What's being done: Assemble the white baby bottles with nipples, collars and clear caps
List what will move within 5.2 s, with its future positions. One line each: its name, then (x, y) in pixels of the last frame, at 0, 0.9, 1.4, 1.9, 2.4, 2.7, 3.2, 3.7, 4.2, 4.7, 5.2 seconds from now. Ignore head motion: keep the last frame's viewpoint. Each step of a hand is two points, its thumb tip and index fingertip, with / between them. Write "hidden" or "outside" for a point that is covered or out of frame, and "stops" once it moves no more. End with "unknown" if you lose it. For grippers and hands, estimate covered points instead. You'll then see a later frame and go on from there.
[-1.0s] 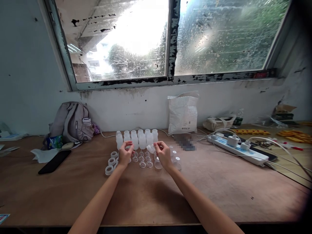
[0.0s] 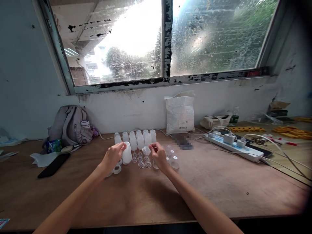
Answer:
white collar with nipple: (146, 151) (147, 148) (146, 153) (144, 154) (143, 154) (143, 153) (144, 155) (143, 155) (143, 156) (142, 155) (146, 157)
white baby bottle: (127, 154) (138, 160) (139, 163) (138, 165) (136, 167) (136, 167) (137, 168) (136, 168) (136, 169) (136, 168) (142, 170)
left hand: (124, 147)/(127, 149) (143, 164)/(141, 154) (145, 164)/(143, 155) (145, 165)/(142, 156) (143, 162)/(144, 160) (140, 160)/(143, 161) (141, 161)/(145, 161) (140, 161)/(144, 161) (138, 160)/(145, 162) (136, 157)/(146, 161) (150, 171)/(150, 168)
right hand: (151, 146)/(150, 148) (152, 144)/(151, 146) (149, 146)/(149, 149) (146, 148)/(144, 150) (146, 148)/(142, 148) (146, 148)/(142, 148) (146, 148)/(143, 151) (145, 149)/(145, 152) (147, 147)/(142, 149) (145, 150)/(143, 152) (141, 155)/(141, 155)

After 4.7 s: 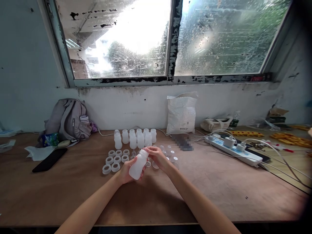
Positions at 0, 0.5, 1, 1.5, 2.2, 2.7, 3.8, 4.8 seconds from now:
white collar with nipple: (144, 154) (148, 157) (146, 156) (146, 148) (143, 150) (149, 153) (147, 165) (150, 173)
white baby bottle: (137, 168) (144, 170) (143, 171) (143, 157) (138, 160) (138, 159) (136, 163) (140, 170)
clear bottle cap: (156, 165) (156, 165) (156, 165) (156, 165) (157, 142) (154, 153) (152, 165) (156, 174)
left hand: (137, 156)/(147, 161) (151, 171)/(151, 168) (150, 168)/(151, 166) (150, 161)/(145, 151) (141, 160)/(140, 152) (139, 158)/(138, 154) (131, 154)/(133, 160) (133, 158)/(136, 165)
right hand: (147, 149)/(144, 151) (143, 154)/(142, 154) (141, 150)/(138, 146) (145, 146)/(142, 143) (159, 141)/(160, 142) (155, 147)/(154, 147) (154, 153)/(145, 161) (152, 155)/(149, 166)

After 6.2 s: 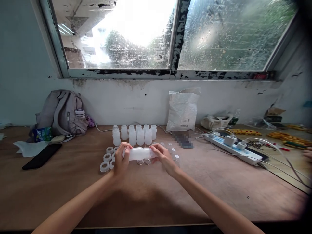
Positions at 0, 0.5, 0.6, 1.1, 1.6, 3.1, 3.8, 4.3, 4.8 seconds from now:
white collar with nipple: (147, 153) (126, 126) (123, 126) (122, 130) stops
white baby bottle: (136, 153) (123, 134) (122, 135) (123, 138) stops
clear bottle cap: (153, 153) (129, 123) (125, 123) (123, 126) stops
white collar ring: (113, 164) (113, 164) (113, 164) (113, 164) (113, 164) (125, 164) (130, 166) (131, 164) (131, 160)
clear silicone nipple: (140, 162) (140, 162) (140, 162) (140, 162) (140, 162) (140, 162) (134, 165) (130, 167) (130, 164)
left hand: (127, 148)/(132, 150) (114, 140)/(114, 137) (109, 140)/(111, 139) (113, 154)/(114, 155) (114, 160)/(112, 158) (125, 168)/(124, 162) (130, 171)/(131, 163) (131, 171)/(133, 161) (131, 161)/(130, 160)
right hand: (151, 148)/(150, 149) (127, 125)/(129, 120) (123, 125)/(125, 121) (122, 130)/(123, 127) (123, 130)/(123, 126) (134, 163)/(133, 163) (136, 164)/(133, 161) (132, 160)/(134, 163) (132, 160)/(133, 158)

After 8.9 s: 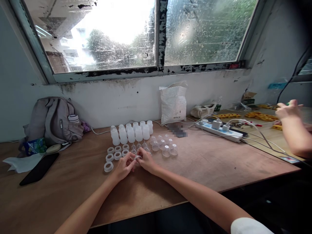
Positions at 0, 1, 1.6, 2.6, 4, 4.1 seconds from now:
white collar ring: (137, 158) (134, 157) (134, 158) (127, 153) (136, 143) (136, 143)
clear silicone nipple: (137, 159) (134, 159) (134, 159) (127, 153) (135, 142) (136, 142)
white baby bottle: (131, 135) (131, 135) (131, 135) (129, 135) (140, 152) (140, 152)
left hand: (137, 161)/(137, 159) (132, 159)/(133, 157) (133, 158)/(133, 154) (126, 152)/(126, 151) (135, 143)/(136, 139) (137, 145)/(137, 139)
right hand: (139, 158)/(138, 156) (138, 159)/(136, 157) (138, 157)/(136, 156) (131, 133)/(129, 132) (141, 154)/(140, 144) (141, 154)/(140, 145)

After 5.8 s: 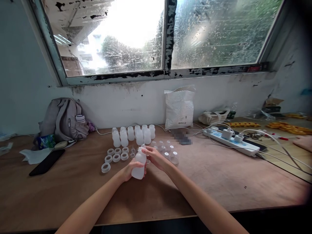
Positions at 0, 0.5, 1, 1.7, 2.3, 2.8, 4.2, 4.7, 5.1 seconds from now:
white collar ring: (142, 151) (136, 148) (131, 144) (149, 158) (148, 156) (140, 150) (145, 148) (148, 153) (148, 159)
clear silicone nipple: (143, 148) (137, 143) (132, 140) (150, 152) (144, 147) (140, 144) (148, 145) (152, 151) (153, 159)
white baby bottle: (139, 166) (135, 157) (132, 155) (144, 175) (145, 170) (141, 162) (138, 156) (137, 158) (137, 163)
clear bottle cap: (166, 157) (166, 157) (166, 157) (166, 157) (166, 157) (166, 157) (155, 141) (154, 151) (154, 158)
left hand: (143, 164)/(147, 165) (141, 158)/(138, 151) (138, 155)/(135, 153) (145, 172)/(152, 174) (151, 173)/(151, 170) (148, 159)/(145, 158) (142, 157)/(142, 151) (139, 159)/(139, 154) (139, 162)/(140, 159)
right hand: (143, 150)/(141, 152) (142, 151)/(139, 145) (150, 147)/(146, 140) (144, 152)/(138, 149) (144, 152)/(143, 148) (151, 141)/(152, 143) (159, 137)/(158, 138) (152, 146)/(152, 149) (150, 151)/(152, 158)

